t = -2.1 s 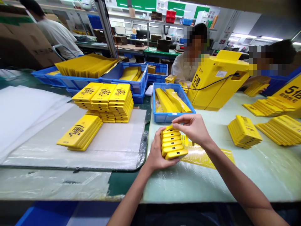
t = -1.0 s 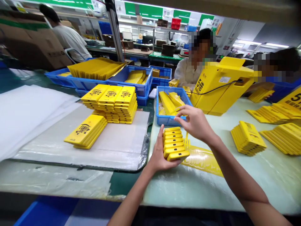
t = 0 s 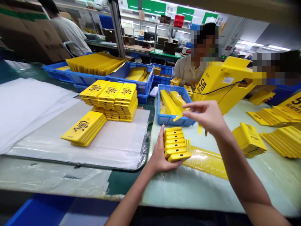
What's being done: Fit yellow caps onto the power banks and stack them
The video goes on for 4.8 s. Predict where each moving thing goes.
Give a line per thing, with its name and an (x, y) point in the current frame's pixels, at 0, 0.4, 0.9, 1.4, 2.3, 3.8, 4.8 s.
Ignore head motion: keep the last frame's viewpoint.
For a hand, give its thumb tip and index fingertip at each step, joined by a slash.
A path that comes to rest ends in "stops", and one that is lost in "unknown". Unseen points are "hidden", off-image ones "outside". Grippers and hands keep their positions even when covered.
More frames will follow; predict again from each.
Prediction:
yellow cap strips: (200, 128) (197, 132) (192, 137) (188, 143) hidden hidden hidden
right hand: (181, 110)/(180, 107) (178, 128)/(175, 127) (176, 130)/(176, 129) (183, 131)/(182, 127) (179, 133)/(177, 133) (201, 137)/(202, 137) (178, 141)/(180, 145)

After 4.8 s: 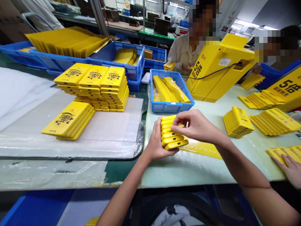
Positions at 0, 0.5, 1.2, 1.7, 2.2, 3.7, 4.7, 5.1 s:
yellow cap strips: (183, 128) (183, 128) (183, 128) (183, 128) (183, 128) (191, 152) (201, 156) (205, 158)
right hand: (174, 128)/(175, 131) (173, 128)/(175, 131) (176, 116)/(184, 116) (182, 121)/(181, 124) (181, 126)/(182, 126) (178, 134)/(183, 137) (178, 140)/(184, 131) (181, 141)/(181, 132)

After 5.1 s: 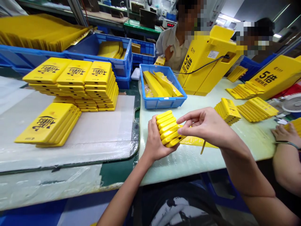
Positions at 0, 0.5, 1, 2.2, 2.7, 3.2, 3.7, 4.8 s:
yellow cap strips: (203, 147) (199, 126) (188, 130) hidden hidden hidden hidden hidden
right hand: (176, 135)/(176, 126) (180, 121)/(185, 117) (183, 137)/(181, 122) (172, 135)/(176, 137) (170, 127)/(173, 131) (180, 119)/(181, 123) (183, 117)/(184, 121) (180, 113)/(181, 116)

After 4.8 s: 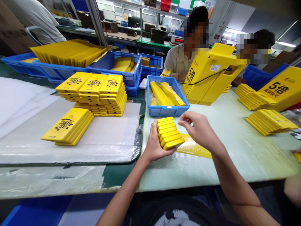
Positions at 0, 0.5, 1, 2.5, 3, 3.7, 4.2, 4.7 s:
right hand: (181, 121)/(182, 124) (175, 121)/(173, 120) (156, 119)/(159, 123) (178, 118)/(178, 120) (178, 114)/(180, 117) (163, 120)/(161, 120) (173, 89)/(171, 87) (174, 93)/(170, 86)

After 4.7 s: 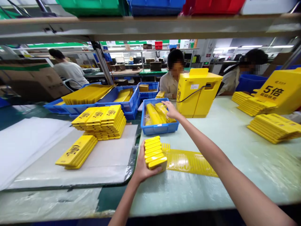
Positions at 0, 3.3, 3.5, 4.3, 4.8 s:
stack of yellow power banks: (155, 153) hidden hidden (237, 141) (237, 141)
stack of yellow power banks: (77, 152) (108, 153) (121, 128) (116, 112) (135, 128)
left hand: (162, 167)/(148, 138) (117, 165)/(104, 161) (98, 143)/(101, 141) (115, 131)/(106, 124) (131, 140)/(128, 126)
right hand: (164, 112)/(160, 107) (100, 164)/(103, 158) (112, 127)/(112, 126) (109, 108)/(111, 111) (135, 125)/(131, 126)

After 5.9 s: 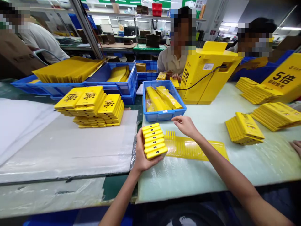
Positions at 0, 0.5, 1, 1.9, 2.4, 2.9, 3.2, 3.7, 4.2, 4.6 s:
stack of yellow power banks: (154, 141) (154, 143) (162, 137) (161, 139) (161, 139) (160, 138) (162, 140) stops
yellow cap strips: (170, 134) (170, 134) (170, 134) (170, 134) (172, 134) (176, 127) (168, 122) (158, 124) (157, 125) (158, 127)
black tweezers: hidden hidden hidden (185, 131) (185, 126) (193, 116) (186, 114) (178, 120) (178, 121) (176, 122)
left hand: (164, 157)/(144, 127) (163, 156)/(143, 127) (171, 156)/(152, 123) (166, 157)/(151, 125) (168, 157)/(151, 124) (166, 157)/(151, 125) (169, 157)/(150, 126) stops
right hand: (169, 124)/(170, 127) (172, 142)/(173, 131) (174, 145)/(173, 131) (175, 138)/(179, 139) (171, 132)/(174, 134) (175, 121)/(175, 122) (163, 113)/(165, 116) (155, 117)/(157, 122) (156, 121)/(156, 125) (159, 122)/(161, 130)

